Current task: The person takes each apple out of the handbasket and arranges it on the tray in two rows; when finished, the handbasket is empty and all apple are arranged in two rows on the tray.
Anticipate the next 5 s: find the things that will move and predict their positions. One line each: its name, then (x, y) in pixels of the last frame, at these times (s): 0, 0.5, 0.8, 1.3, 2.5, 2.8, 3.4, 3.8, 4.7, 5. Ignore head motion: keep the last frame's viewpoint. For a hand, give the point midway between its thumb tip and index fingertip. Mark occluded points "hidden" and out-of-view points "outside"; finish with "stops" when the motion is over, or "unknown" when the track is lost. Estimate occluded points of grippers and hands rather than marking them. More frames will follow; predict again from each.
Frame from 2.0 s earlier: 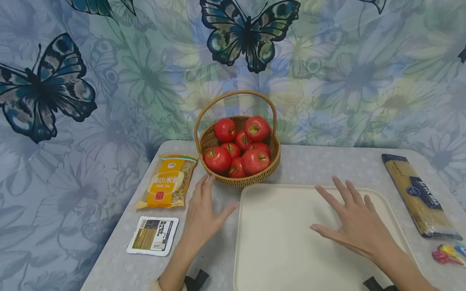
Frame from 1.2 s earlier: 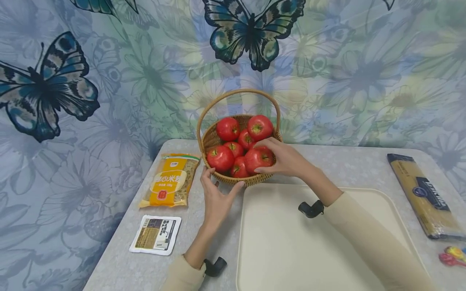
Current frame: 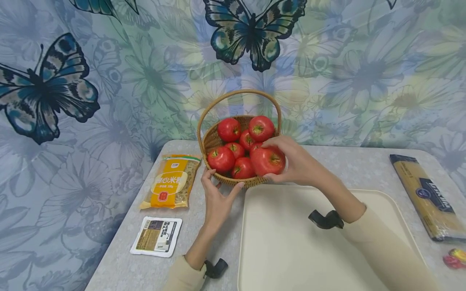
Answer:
red apple: (268, 162) (277, 205) (275, 209) (272, 211) stops
red apple: (221, 159) (221, 159) (221, 159) (221, 159) (221, 159) (221, 158) (221, 157) (236, 153) (309, 207) (309, 209)
right hand: (258, 164) (267, 206) (264, 212) (261, 213) (217, 156) (214, 159) (215, 156) (235, 153) (307, 208) (307, 211)

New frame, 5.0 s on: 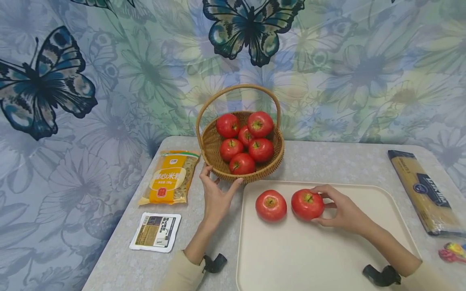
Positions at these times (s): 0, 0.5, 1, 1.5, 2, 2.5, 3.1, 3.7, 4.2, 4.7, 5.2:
red apple: (260, 124) (260, 124) (260, 124) (260, 124) (257, 125) (255, 125) (302, 153) (353, 208) (348, 211) (342, 210) (342, 210)
right hand: (305, 207) (305, 210) (286, 174) (249, 136) (247, 127) (247, 126) (297, 155) (347, 209) (340, 209) (341, 193) (282, 162)

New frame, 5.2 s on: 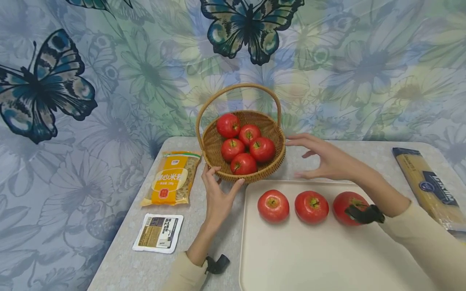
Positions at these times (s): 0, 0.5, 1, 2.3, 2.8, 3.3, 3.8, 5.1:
red apple: (228, 125) (228, 125) (228, 125) (224, 125) (239, 126) (347, 167) (391, 212) hidden
right hand: (284, 161) (240, 140) (229, 127) (217, 126) (232, 128) (340, 169) (378, 210) (280, 161)

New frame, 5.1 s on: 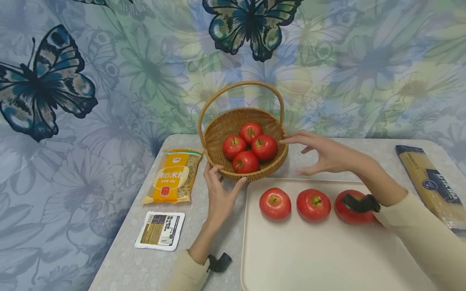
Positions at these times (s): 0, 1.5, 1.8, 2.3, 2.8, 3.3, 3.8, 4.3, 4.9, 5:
red apple: (245, 162) (245, 156) (263, 150) (292, 210) (285, 243) stops
red apple: (264, 147) (264, 147) (264, 147) (264, 147) (264, 147) (264, 147) (264, 147) (264, 147) (255, 157) (255, 157)
right hand: (282, 159) (237, 160) (257, 152) (290, 213) (283, 246) (279, 247) (279, 192) (247, 150) (246, 157) (246, 157)

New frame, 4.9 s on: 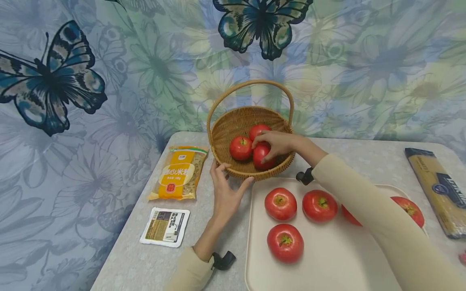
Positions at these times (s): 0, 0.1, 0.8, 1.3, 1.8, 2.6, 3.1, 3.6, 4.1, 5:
red apple: (264, 157) (264, 156) (273, 146) (322, 200) (331, 238) (328, 243) stops
right hand: (252, 156) (253, 156) (267, 146) (321, 201) (329, 241) (330, 243) (315, 207) (269, 151) (233, 148) (233, 151)

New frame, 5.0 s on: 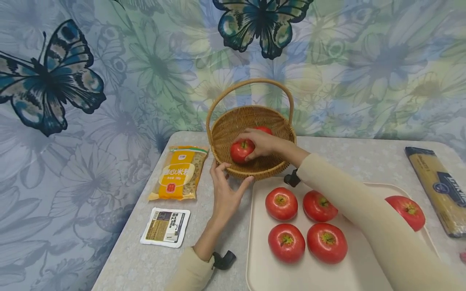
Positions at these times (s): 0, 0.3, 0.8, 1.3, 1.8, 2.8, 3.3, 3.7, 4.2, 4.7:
red apple: (242, 151) (256, 143) (334, 175) (386, 240) (381, 251) (372, 249) stops
red apple: (264, 132) (264, 132) (264, 132) (264, 132) (264, 132) (264, 132) (264, 132) (253, 143) stops
right hand: (233, 151) (248, 145) (328, 181) (375, 246) (367, 254) (357, 226) (280, 161) (249, 144) (244, 146) (245, 142)

